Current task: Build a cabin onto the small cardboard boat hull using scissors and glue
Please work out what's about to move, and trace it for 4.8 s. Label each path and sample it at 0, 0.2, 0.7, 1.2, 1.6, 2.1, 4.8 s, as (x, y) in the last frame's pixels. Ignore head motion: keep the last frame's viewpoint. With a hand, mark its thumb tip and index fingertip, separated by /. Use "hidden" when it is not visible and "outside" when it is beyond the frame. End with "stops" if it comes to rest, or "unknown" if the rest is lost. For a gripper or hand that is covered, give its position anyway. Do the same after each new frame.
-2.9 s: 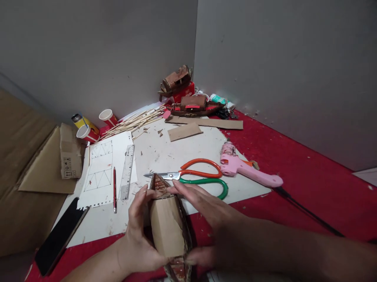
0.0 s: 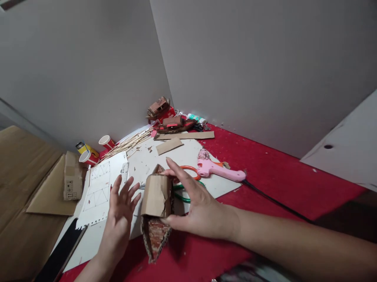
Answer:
small cardboard boat with plain curved cabin: (156, 206) (155, 200) (148, 194) (121, 235) (122, 196) hidden (137, 202)
pink hot glue gun: (216, 168) (216, 168) (216, 168) (216, 168) (216, 168) (216, 168) (198, 238)
left hand: (128, 216)/(121, 178) (126, 194)/(136, 177) (126, 224)/(121, 195) unknown
right hand: (165, 214)/(168, 157) (163, 210)/(170, 150) (152, 203)/(171, 133) (119, 255)/(145, 146) (185, 189)/(178, 133) (186, 176)/(201, 191) (207, 260)/(208, 256)

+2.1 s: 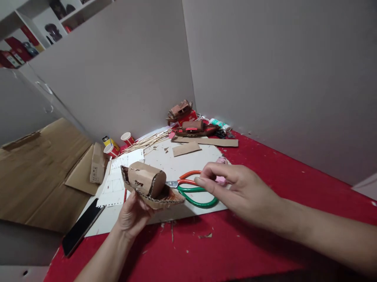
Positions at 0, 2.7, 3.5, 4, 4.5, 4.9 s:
pink hot glue gun: (221, 171) (200, 235) (195, 237) (195, 238) (245, 195) (261, 176)
right hand: (197, 176)/(210, 192) (207, 254)/(209, 254) (194, 238)/(209, 250) (195, 240)/(207, 251) (235, 208)/(236, 203) (256, 180)/(269, 168)

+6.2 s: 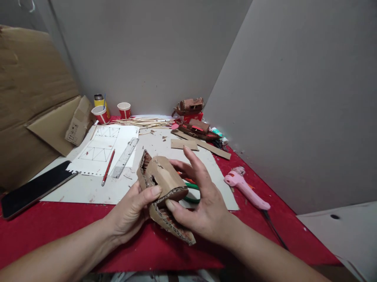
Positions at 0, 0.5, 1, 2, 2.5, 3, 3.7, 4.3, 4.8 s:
small cardboard boat with plain curved cabin: (164, 191) (165, 190) (167, 191) (169, 192) (171, 192) (170, 175) (159, 172) (150, 167) (157, 178)
left hand: (162, 186)/(165, 168) (163, 189)/(165, 168) (164, 189)/(165, 169) (152, 189)/(162, 187) (153, 188)/(169, 188) (158, 170)/(174, 174) (147, 166)/(158, 171) (136, 160)/(150, 170) (136, 165)/(150, 174)
right hand: (167, 200)/(185, 147) (167, 210)/(181, 148) (169, 204)/(182, 148) (183, 203)/(179, 140) (184, 207)/(179, 140) (178, 170)/(183, 135) (173, 182)/(178, 138) (181, 172)/(185, 139) (191, 153)/(183, 142)

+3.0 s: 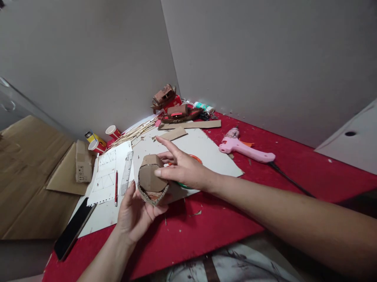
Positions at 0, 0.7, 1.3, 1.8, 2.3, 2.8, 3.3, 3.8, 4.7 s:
small cardboard boat with plain curved cabin: (152, 179) (144, 180) (137, 180) (147, 186) (143, 166) (136, 177) (140, 199) (150, 216) (163, 227)
left hand: (138, 181)/(156, 177) (133, 180)/(145, 179) (123, 179)/(139, 182) (128, 183)/(140, 185) (112, 175)/(125, 169) (115, 171)/(129, 165) (124, 176)/(143, 176) (145, 180)/(157, 188) (153, 187)/(171, 188)
right hand: (153, 173)/(155, 138) (154, 185)/(150, 144) (155, 174)/(155, 141) (160, 153)/(159, 143) (163, 165)/(159, 162) (149, 185)/(156, 178) (152, 175)/(155, 169) (150, 186)/(137, 172) (156, 196)/(145, 200)

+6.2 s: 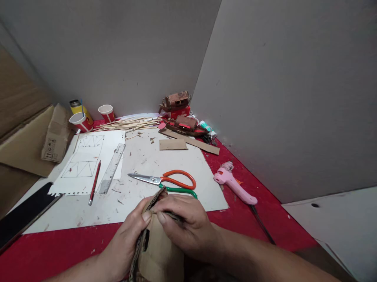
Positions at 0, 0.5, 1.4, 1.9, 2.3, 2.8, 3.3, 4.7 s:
small cardboard boat with plain curved cabin: (159, 249) (160, 248) (138, 210) (130, 195) (126, 181) (141, 172) (147, 157) (145, 157)
left hand: (148, 209)/(156, 196) (148, 209)/(157, 195) (128, 178)/(144, 182) unknown
right hand: (159, 215)/(152, 218) (161, 212)/(153, 217) (176, 192)/(168, 180) (146, 235)/(135, 193) (157, 196)/(148, 181) (162, 163)/(158, 159) (158, 144)/(159, 146) (145, 160)/(147, 132)

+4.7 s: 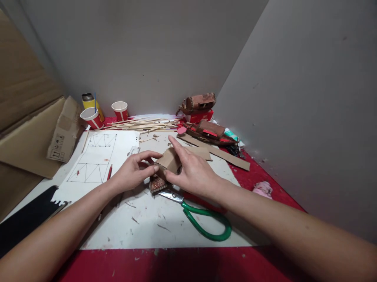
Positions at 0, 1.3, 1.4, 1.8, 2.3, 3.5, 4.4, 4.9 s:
left hand: (160, 168)/(163, 158) (164, 165)/(167, 144) (164, 165)/(166, 144) (163, 165)/(166, 144) (162, 167)/(165, 144) (161, 166)/(166, 147) (160, 167)/(168, 148) (159, 167)/(165, 146)
right hand: (167, 170)/(169, 137) (166, 167)/(164, 130) stops

